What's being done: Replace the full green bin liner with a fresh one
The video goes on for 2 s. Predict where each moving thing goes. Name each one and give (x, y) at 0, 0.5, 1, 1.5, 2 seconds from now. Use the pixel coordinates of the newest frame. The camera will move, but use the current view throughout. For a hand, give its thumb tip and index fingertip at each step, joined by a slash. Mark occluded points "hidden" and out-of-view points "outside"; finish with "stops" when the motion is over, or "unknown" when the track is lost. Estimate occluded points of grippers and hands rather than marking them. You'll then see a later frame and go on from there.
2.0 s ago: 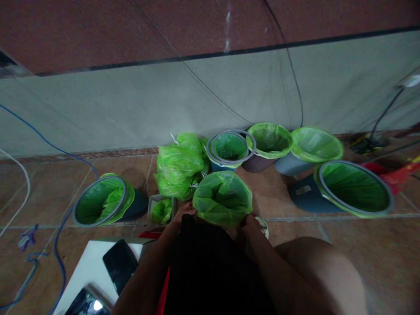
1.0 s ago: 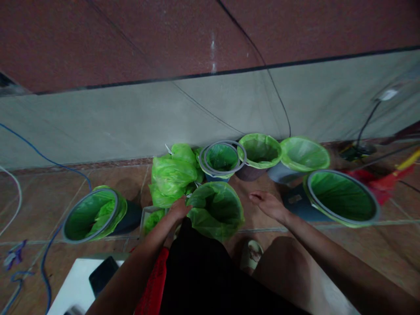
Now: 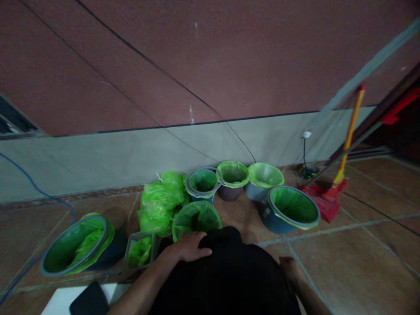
left hand: (211, 252)/(207, 236) (197, 236)/(199, 233) (191, 250)/(188, 251) (193, 254)/(195, 241) (192, 257)/(194, 256)

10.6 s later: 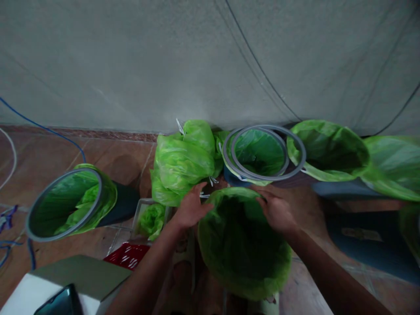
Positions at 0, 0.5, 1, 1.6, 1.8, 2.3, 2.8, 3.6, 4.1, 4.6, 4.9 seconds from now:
green bin liner: (244, 242) (250, 246) (248, 244) (251, 236) (250, 237) (241, 234) (241, 238) (238, 235) (242, 237) (234, 224) (233, 225)
round lined waste bin: (243, 248) (249, 251) (246, 251) (249, 243) (249, 243) (240, 241) (240, 245) (238, 242) (242, 244) (234, 232) (233, 231)
left hand: (212, 204)/(207, 183) (233, 193)/(232, 192) (225, 198)/(225, 193) (229, 190)/(229, 186) (236, 193)/(233, 189) (236, 192)/(234, 186) (223, 191)/(222, 188) (222, 202)/(218, 175) (228, 195)/(227, 191) (217, 186)/(210, 172) (206, 188)/(204, 181)
right hand: (257, 198)/(255, 195) (252, 192)/(246, 188) (251, 195)/(247, 192) (275, 197)/(275, 190) (257, 190)/(255, 186) (261, 199)/(260, 195) (244, 193)/(242, 188) (258, 203)/(260, 196) (243, 192)/(238, 190) (254, 194)/(254, 186) (244, 197)/(239, 188)

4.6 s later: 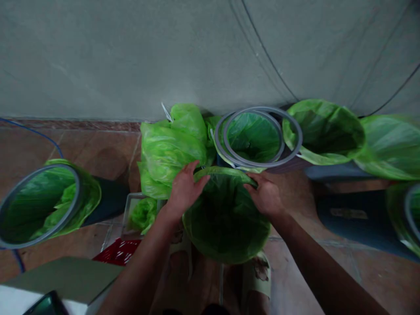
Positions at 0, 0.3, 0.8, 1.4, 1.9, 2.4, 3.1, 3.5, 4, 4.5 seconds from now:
grey plastic retaining ring: (262, 137) (262, 137) (262, 137) (262, 137) (262, 137) (261, 138) (231, 221) (227, 215) (226, 215) (221, 214)
left hand: (207, 177)/(200, 162) (196, 180)/(194, 171) (199, 188)/(196, 173) (197, 182)/(196, 172) (196, 186)/(191, 174) (210, 157)/(205, 149) (194, 219)/(194, 213) (190, 210)/(190, 204) (188, 208)/(187, 200) (180, 185)/(171, 172)
right hand: (247, 182)/(247, 174) (236, 186)/(232, 177) (224, 199)/(219, 192) (219, 204)/(214, 200) (244, 191)/(243, 185) (282, 157)/(281, 162) (277, 230)/(271, 223) (269, 222)/(266, 212) (265, 220)/(264, 212) (275, 236)/(273, 229)

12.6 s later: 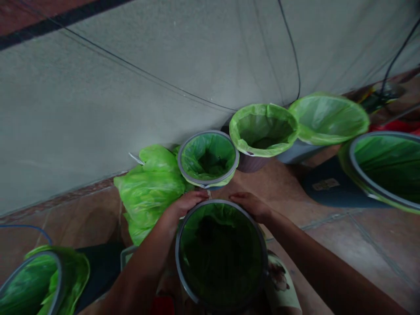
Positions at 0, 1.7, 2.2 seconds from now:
grey plastic retaining ring: (221, 255) (227, 251) (237, 258)
left hand: (209, 201)/(211, 198) (218, 275)/(217, 267) unknown
right hand: (228, 197)/(227, 200) outside/(255, 311) (277, 229)/(264, 227)

